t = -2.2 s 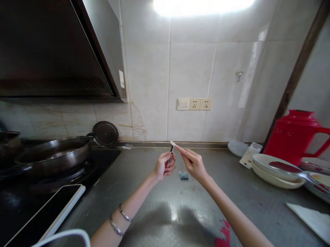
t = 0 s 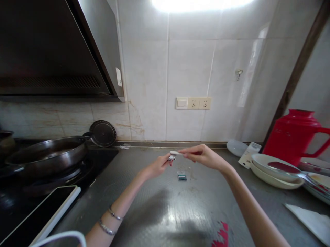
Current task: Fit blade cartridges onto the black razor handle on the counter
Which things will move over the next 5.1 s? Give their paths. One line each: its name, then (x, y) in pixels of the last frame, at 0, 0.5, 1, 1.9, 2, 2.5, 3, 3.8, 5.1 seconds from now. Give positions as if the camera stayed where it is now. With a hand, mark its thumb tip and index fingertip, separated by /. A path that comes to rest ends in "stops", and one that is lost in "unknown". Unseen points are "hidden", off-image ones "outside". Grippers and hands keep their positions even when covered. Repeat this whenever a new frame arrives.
black and silver razor handle: (171, 158) (170, 158) (169, 158) (169, 158) (168, 158) (168, 158) (166, 164) (167, 163) (167, 157)
white toothbrush: (187, 154) (186, 160) (186, 152) (186, 154) (186, 158) (185, 161) (187, 153) (188, 146) (173, 171)
right hand: (185, 158)/(178, 155) (184, 160)/(176, 157) (184, 155)/(177, 152) (185, 158)/(178, 155) (185, 158)/(178, 155) (183, 161)/(175, 158) (186, 155)/(178, 151) (184, 146)/(180, 143) (170, 160)/(170, 169)

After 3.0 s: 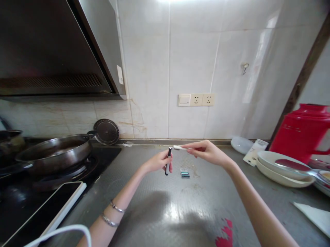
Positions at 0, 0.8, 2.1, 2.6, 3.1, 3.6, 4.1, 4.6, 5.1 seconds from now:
black and silver razor handle: (168, 161) (170, 160) (169, 154) (168, 156) (169, 160) (169, 158) (167, 158) (166, 157) (165, 156)
white toothbrush: (190, 150) (191, 142) (175, 167) (171, 177) (176, 175) (174, 173) (175, 176) (176, 168) (188, 139)
left hand: (174, 158)/(172, 160) (175, 156)/(172, 157) (173, 157)/(173, 157) (173, 159)/(173, 159) (175, 159)/(174, 159) (174, 158)/(172, 158) (173, 158)/(171, 158) (173, 156)/(170, 156) (170, 151)/(167, 153)
right hand: (188, 152)/(181, 148) (187, 142)/(183, 140) (172, 157)/(172, 165) (171, 160)/(170, 168) (174, 161)/(174, 170) (174, 161)/(173, 169) (173, 159)/(174, 167) (176, 156)/(172, 161) (186, 139)/(183, 137)

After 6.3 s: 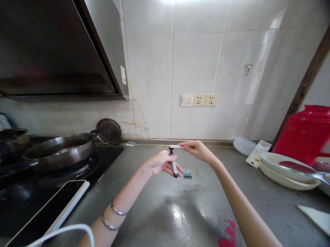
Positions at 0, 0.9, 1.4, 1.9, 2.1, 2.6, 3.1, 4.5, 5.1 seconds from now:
black and silver razor handle: (174, 163) (173, 165) (173, 164) (173, 165) (173, 163) (173, 163) (174, 164) (170, 157) (171, 159)
white toothbrush: (188, 147) (187, 147) (188, 146) (187, 148) (189, 145) (190, 147) (193, 144) (180, 186) (180, 186)
right hand: (182, 147)/(178, 145) (180, 148)/(176, 146) (180, 146)/(176, 144) (180, 148)/(176, 146) (182, 147)/(178, 145) (184, 147)/(179, 146) (186, 144)/(183, 142) (180, 175)/(178, 174) (178, 170)/(180, 173)

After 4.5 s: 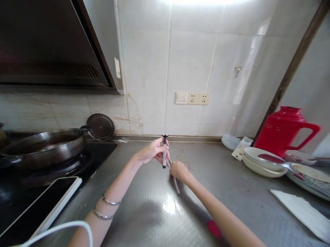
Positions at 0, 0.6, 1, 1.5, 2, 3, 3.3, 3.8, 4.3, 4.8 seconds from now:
black and silver razor handle: (165, 151) (166, 153) (166, 151) (168, 153) (168, 153) (168, 153) (167, 153) (167, 153) (165, 148) (165, 144)
black and teal blade cartridge: (181, 167) (181, 167) (181, 167) (181, 166) (181, 167) (181, 158) (181, 153) (179, 152) (180, 140) (182, 130)
right hand: (173, 169)/(171, 168) (172, 164)/(173, 167) (183, 159)/(183, 162) (182, 167)/(179, 167) (182, 167)/(179, 167) (181, 159)/(180, 160) (180, 156)/(180, 156) (179, 155)/(177, 153) (180, 145)/(177, 138) (182, 136)/(180, 129)

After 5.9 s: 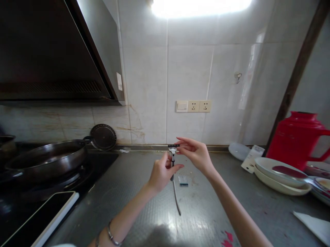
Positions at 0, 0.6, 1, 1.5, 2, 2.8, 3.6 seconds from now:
right hand: (179, 149)/(177, 139) (178, 150)/(175, 140) (178, 149)/(175, 140) (178, 147)/(176, 141) (178, 148)/(180, 144) (178, 149)/(183, 147) (178, 149)/(186, 147)

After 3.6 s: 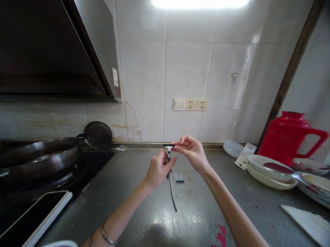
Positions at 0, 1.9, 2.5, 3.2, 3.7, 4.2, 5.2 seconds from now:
black and silver razor handle: (169, 162) (161, 167) (162, 183) stops
black and teal blade cartridge: (169, 145) (161, 152) (161, 172) stops
black and teal blade cartridge: hidden hidden (158, 166) (158, 166) (159, 165) (159, 165) (164, 162)
left hand: (176, 159)/(170, 160) (161, 153)/(161, 165) (149, 145)/(150, 161) (155, 160)/(154, 157) (157, 164)/(157, 165) (157, 165)/(156, 167) (161, 164)/(160, 165)
right hand: (175, 147)/(182, 145) (159, 171)/(165, 180) (163, 186)/(164, 186) (169, 177)/(173, 182) (185, 179)/(188, 187) (184, 181)/(187, 190) (185, 174)/(182, 174)

